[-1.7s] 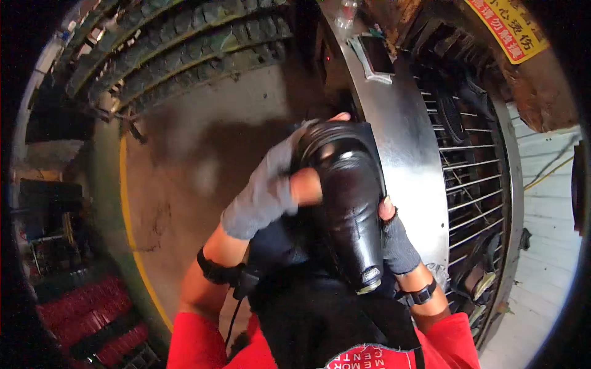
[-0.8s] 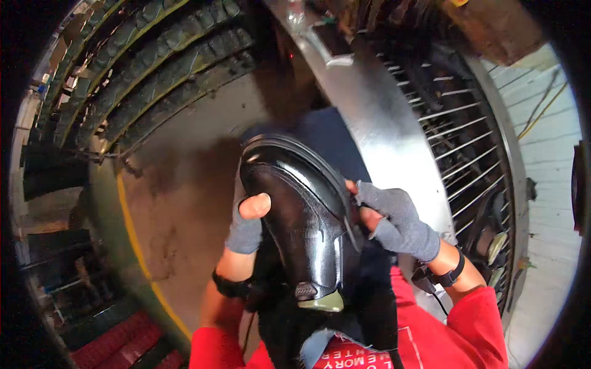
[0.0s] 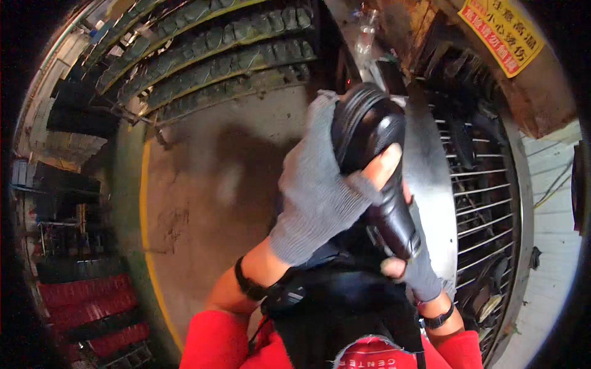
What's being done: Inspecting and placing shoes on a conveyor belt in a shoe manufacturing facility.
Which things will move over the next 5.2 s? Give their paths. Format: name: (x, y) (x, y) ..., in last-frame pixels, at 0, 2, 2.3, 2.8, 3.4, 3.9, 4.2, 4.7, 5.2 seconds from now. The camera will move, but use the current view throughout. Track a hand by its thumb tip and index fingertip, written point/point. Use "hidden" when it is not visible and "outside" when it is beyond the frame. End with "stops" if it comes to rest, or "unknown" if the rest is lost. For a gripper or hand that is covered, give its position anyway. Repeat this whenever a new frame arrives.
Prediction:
black leather shoe with sole: (377, 166) (342, 170) (341, 168) (345, 173) (454, 217) (490, 260) stops
black rubber sole: (462, 140) (462, 140) (462, 140) (462, 140) (462, 140) (462, 140) (453, 151) (385, 182) (358, 198)
left hand: (395, 154)/(343, 100) (343, 198)/(333, 165) (339, 185)/(330, 155) (339, 228)/(328, 150) (372, 212)/(383, 191) (335, 226)/(332, 218) (344, 224)/(345, 214) (373, 217)/(377, 205) (347, 208)/(350, 209)
right hand: (385, 268)/(401, 181) (357, 189)/(362, 174) (352, 192)/(355, 162) (356, 196)/(348, 155) (479, 236)/(465, 239) (453, 204)/(461, 197) (452, 194)/(460, 178) (471, 143)/(443, 136) (471, 157)/(482, 138)

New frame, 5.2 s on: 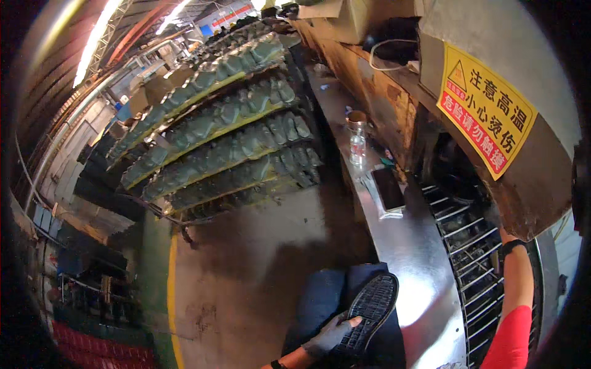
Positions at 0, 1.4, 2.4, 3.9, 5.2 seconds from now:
black rubber sole: (368, 312) (343, 351) (337, 302) (317, 312) (341, 266)
black leather shoe upper on last: hidden (376, 310) (388, 319) (310, 357) (373, 311)
left hand: (360, 318)/(364, 317) (341, 285)/(357, 264) (320, 273)/(343, 256) (270, 346)/(289, 295) (362, 321)/(320, 275)
right hand: (481, 231)/(489, 208) (393, 358)/(398, 324) (415, 308)/(381, 311) (344, 350)/(354, 334) outside/(392, 310)

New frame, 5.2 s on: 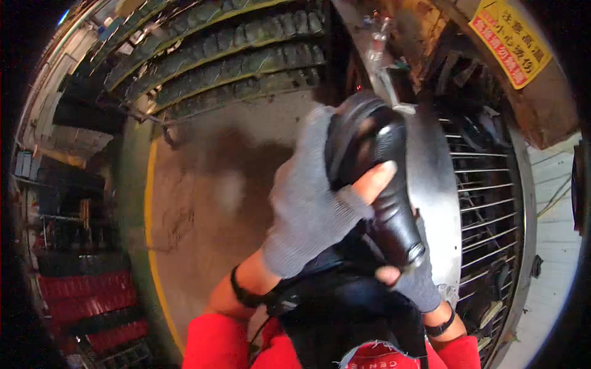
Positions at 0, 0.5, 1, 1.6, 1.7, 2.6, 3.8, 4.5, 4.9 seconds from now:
black rubber sole: (346, 134) (355, 198) (353, 224) (342, 225) (345, 269) (346, 220) hidden hidden hidden
black leather shoe upper on last: (386, 184) (377, 222) (361, 213) (347, 166) (346, 182) (349, 150) (503, 280) (484, 296) (484, 296)
black rubber sole: (469, 129) (469, 129) (469, 129) (469, 129) (469, 129) (469, 129) (469, 129) (452, 190) (389, 194)
left hand: (384, 179)/(330, 115) (370, 244)/(337, 188) (329, 238)/(354, 224) (342, 215)/(332, 171) (336, 252)/(341, 208) (340, 187)/(335, 157) (336, 230)/(341, 217) (319, 232)/(323, 219) (380, 213)/(382, 197)
right hand: (393, 273)/(402, 195) (424, 232)/(405, 216) (380, 198)/(373, 172) (363, 203)/(366, 183) (368, 250)/(371, 219) (357, 173)/(355, 159) (478, 257)/(492, 243) (439, 218)/(440, 197) (474, 164)/(441, 153)

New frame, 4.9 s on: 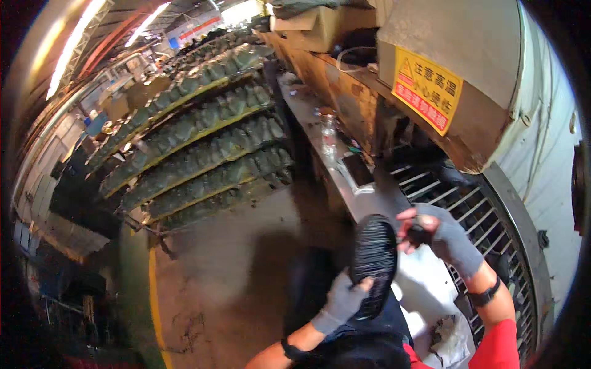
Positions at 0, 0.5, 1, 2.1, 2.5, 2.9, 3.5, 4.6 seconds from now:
black rubber sole: (373, 266) (353, 284) (349, 281) (351, 287) (348, 291) (345, 295) (331, 243) (312, 272)
black leather shoe upper on last: hidden hidden (441, 164) (463, 245) (358, 286) (378, 278) (357, 290) (317, 307)
black rubber sole: hidden (426, 158) (429, 207) stops
left hand: (372, 282)/(371, 268) (349, 294)/(347, 285) (346, 297)/(343, 285) (337, 280)/(333, 268) (333, 253)/(341, 228) (337, 244)/(339, 238) (306, 227)/(337, 216) (277, 310)/(280, 249)
right hand: (427, 221)/(403, 221) (426, 182)/(430, 177) (441, 177)/(441, 162) (476, 249)/(469, 247) (401, 297)/(382, 276) (396, 272)/(376, 280) (381, 272)/(355, 280) (349, 295)/(366, 301)

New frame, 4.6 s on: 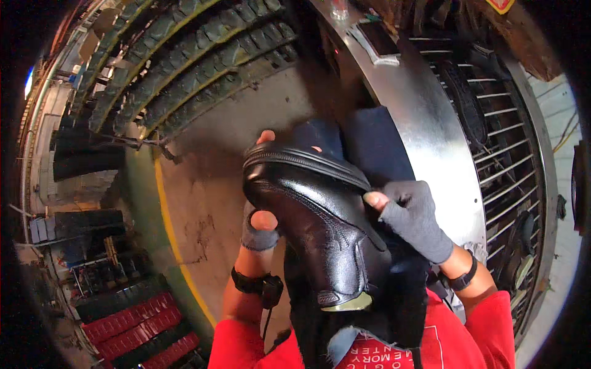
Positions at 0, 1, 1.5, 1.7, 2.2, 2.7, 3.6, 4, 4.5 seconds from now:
black rubber sole: (314, 164) (406, 168) (381, 184) (378, 173) (355, 185) (361, 193) (358, 158) (367, 188) (354, 183)
black leather shoe upper on last: (316, 226) (427, 246) (424, 202) (419, 191) (370, 169) (353, 146) (353, 139) (361, 156) (397, 195)
left hand: (256, 228)/(267, 130) (427, 218)/(397, 124) (401, 213)/(352, 147) (409, 227)/(356, 157) (345, 234)/(367, 223) (362, 190)/(345, 146) (353, 163)/(339, 134) (366, 216)/(346, 138) (329, 182)/(304, 106)
right hand: (365, 202)/(387, 212) (445, 205)/(424, 143) (464, 219)/(428, 195) (449, 229)/(430, 194) (380, 161)/(376, 133) (378, 163)/(372, 146) (372, 153)/(371, 136) (378, 184)/(361, 139) (444, 190)/(399, 183)

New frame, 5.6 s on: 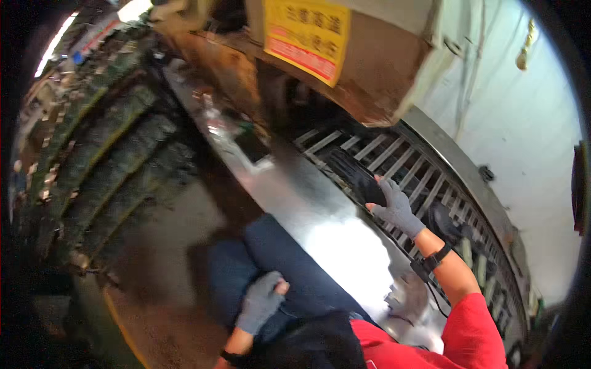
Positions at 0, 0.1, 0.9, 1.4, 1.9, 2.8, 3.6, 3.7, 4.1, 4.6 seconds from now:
black rubber sole: (356, 177) (349, 169) (280, 279) (275, 267) (280, 271) (285, 271) (263, 267) (263, 267) (254, 252) (239, 270)
black leather shoe upper on last: hidden hidden hidden (370, 132) (374, 117) (415, 181) (278, 285) (270, 294) (293, 292) (317, 264)
black rubber sole: hidden hidden hidden (346, 161) (364, 176) stops
left hand: (289, 285)/(284, 283) (294, 286)/(288, 283) (268, 278)/(285, 273) (235, 273)/(281, 266) (274, 277)/(283, 273) (275, 272)/(283, 267) (232, 259)/(235, 228) (217, 267)/(233, 233) (225, 249)/(260, 223) (224, 235)/(227, 218)
right hand: (376, 206)/(385, 178) (356, 191)/(366, 163) (336, 173)/(338, 159) (357, 189)/(361, 180) (371, 135)/(366, 108) (423, 187)/(432, 167) (331, 325)/(328, 266) (322, 333)/(317, 271) (320, 275)/(297, 288) (341, 241)/(313, 260)

